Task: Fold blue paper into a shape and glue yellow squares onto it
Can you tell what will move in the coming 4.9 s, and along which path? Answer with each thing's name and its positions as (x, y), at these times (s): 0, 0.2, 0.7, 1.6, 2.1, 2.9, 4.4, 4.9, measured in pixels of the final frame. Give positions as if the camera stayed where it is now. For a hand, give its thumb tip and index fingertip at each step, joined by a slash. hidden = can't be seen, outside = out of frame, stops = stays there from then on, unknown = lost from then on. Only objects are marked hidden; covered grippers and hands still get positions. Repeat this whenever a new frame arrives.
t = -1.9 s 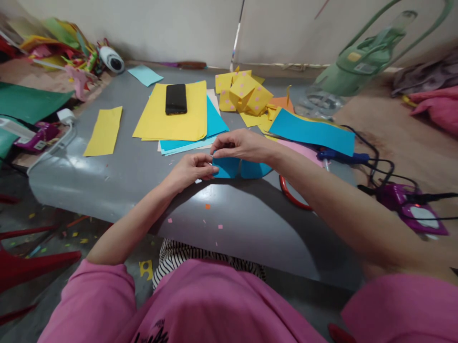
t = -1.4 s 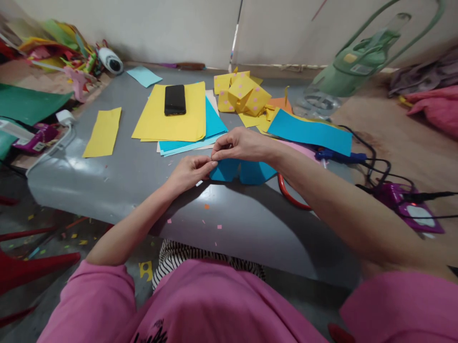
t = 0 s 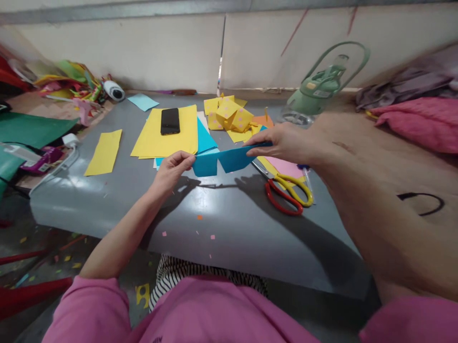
folded blue paper shape: (224, 158) (227, 151) (227, 176) (222, 182) (222, 180) (222, 179) (223, 173) (224, 171)
left hand: (196, 157)/(193, 163) (196, 151)/(194, 154) (218, 185)/(227, 180) (215, 205)/(213, 208) (216, 194)/(208, 200) (219, 201)/(218, 191) (248, 163)/(243, 162) (247, 162)/(240, 162)
right hand: (246, 152)/(241, 152) (261, 142)/(255, 135) (245, 194)/(243, 204) (226, 208)/(225, 206) (229, 201)/(229, 202) (231, 201)/(224, 197) (241, 165)/(247, 173) (240, 168)/(248, 175)

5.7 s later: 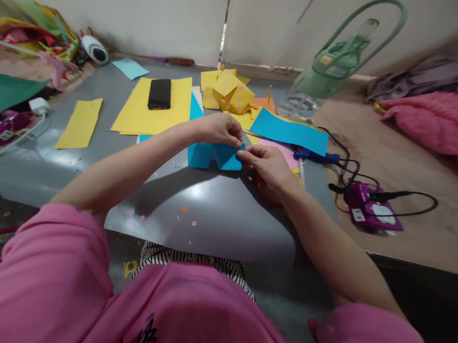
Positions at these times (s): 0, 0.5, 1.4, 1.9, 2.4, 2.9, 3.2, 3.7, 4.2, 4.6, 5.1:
left hand: (239, 145)/(238, 146) (228, 145)/(230, 147) (232, 145)/(231, 146) (231, 148)/(233, 147) (226, 157)/(230, 148) (224, 149)/(231, 139) (225, 146)/(234, 139) (223, 153)/(231, 151) (222, 153)/(224, 156) (223, 152)/(224, 158) (223, 150)/(226, 153)
right hand: (233, 152)/(240, 160) (239, 148)/(238, 148) (243, 144)/(242, 150) (245, 153)/(241, 150) (236, 159)/(244, 150) (238, 158)/(240, 149) (239, 156)/(240, 153) (235, 161)/(239, 159) (232, 163)/(237, 160) (235, 162)/(237, 163) (234, 159)/(235, 159)

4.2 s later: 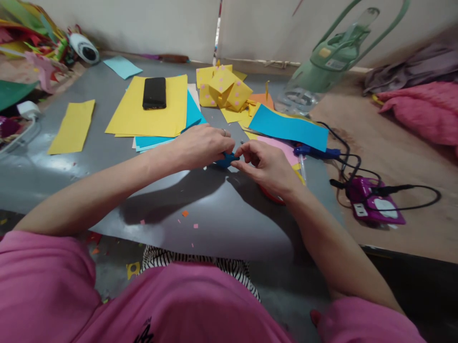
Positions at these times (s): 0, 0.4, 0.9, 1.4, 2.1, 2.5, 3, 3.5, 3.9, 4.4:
folded blue paper shape: (220, 159) (221, 159) (223, 151) (226, 149) (224, 149) (224, 149) (223, 154) (224, 161) (222, 153) (229, 142)
left hand: (221, 152)/(223, 156) (222, 151)/(223, 157) (223, 150)/(225, 153) (240, 155)/(235, 148) (246, 146)/(236, 152) (248, 153)/(238, 147) (233, 145)/(231, 145) (237, 145)/(234, 149) (236, 141)/(232, 133) (256, 141)/(237, 139)
right hand: (232, 163)/(237, 160) (235, 162)/(237, 162) (234, 159)/(235, 158) (239, 153)/(239, 150) (236, 153)/(239, 143) (237, 152)/(238, 147) (237, 150)/(237, 147) (242, 149)/(239, 154) (239, 148)/(240, 150) (245, 149)/(244, 146)

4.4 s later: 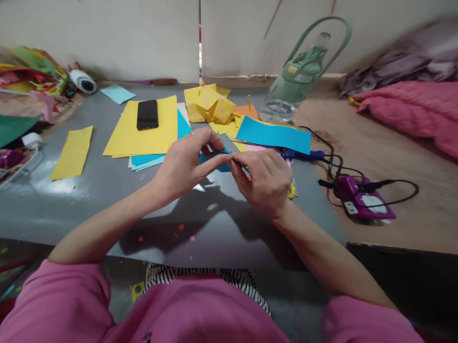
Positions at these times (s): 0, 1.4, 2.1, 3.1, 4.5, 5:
folded blue paper shape: (213, 156) (212, 163) (211, 167) (208, 168) (198, 163) (216, 140)
left hand: (235, 154)/(219, 153) (222, 152)/(230, 151) (224, 151)/(228, 151) (222, 152)/(217, 157) (220, 146)/(216, 152) (218, 141)/(221, 123)
right hand: (228, 161)/(228, 158) (228, 162)/(227, 165) (227, 163)/(227, 167) (226, 155)/(229, 163) (221, 160)/(225, 175) (237, 152)/(235, 154)

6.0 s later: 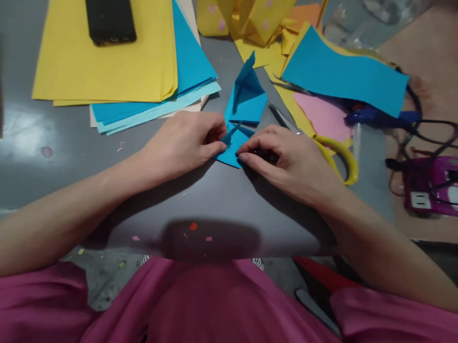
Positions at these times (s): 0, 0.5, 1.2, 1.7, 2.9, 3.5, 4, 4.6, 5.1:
folded blue paper shape: (241, 118) (243, 117) (246, 115) (247, 115) (245, 115) (243, 117) (250, 114) (251, 110) (235, 119)
left hand: (222, 144)/(219, 144) (224, 145)/(223, 145) (226, 144)/(224, 144) (226, 142)/(224, 141) (226, 145)/(223, 137) (213, 146)/(209, 124) (216, 150)/(233, 134) unknown
right hand: (241, 155)/(236, 159) (246, 156)/(228, 159) (246, 157)/(225, 162) (245, 158)/(224, 161) (245, 161)/(228, 165) (248, 164)/(228, 168) (237, 159)/(233, 140) (280, 122)/(318, 43) (275, 120)/(291, 67)

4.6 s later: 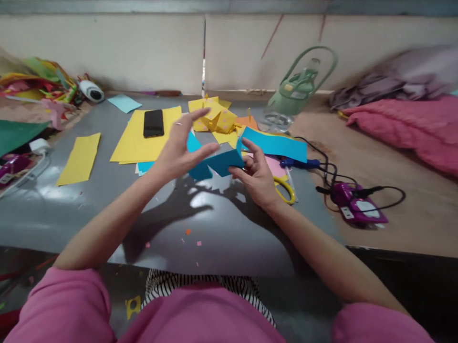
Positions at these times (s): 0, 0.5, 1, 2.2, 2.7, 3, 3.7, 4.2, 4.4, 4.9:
folded blue paper shape: (214, 162) (212, 166) (218, 160) (212, 137) (218, 136) (219, 136) (202, 125) (212, 129) (212, 129) (216, 139)
left hand: (216, 144)/(208, 111) (197, 177)/(192, 175) (205, 151)/(201, 153) (183, 126)/(185, 126) (185, 143)/(187, 146) (188, 148)/(190, 148) (210, 137)/(207, 139) (216, 142)/(215, 152) (217, 142)/(214, 153) (213, 139)/(205, 150)
right hand: (228, 167)/(238, 139) (230, 166)/(236, 145) (239, 161)/(235, 156) (228, 128)/(235, 135) (232, 129)/(238, 132) (234, 131)/(234, 132) (223, 129)/(228, 137) (209, 134)/(219, 143) (210, 134)/(222, 144) (210, 138)/(218, 147)

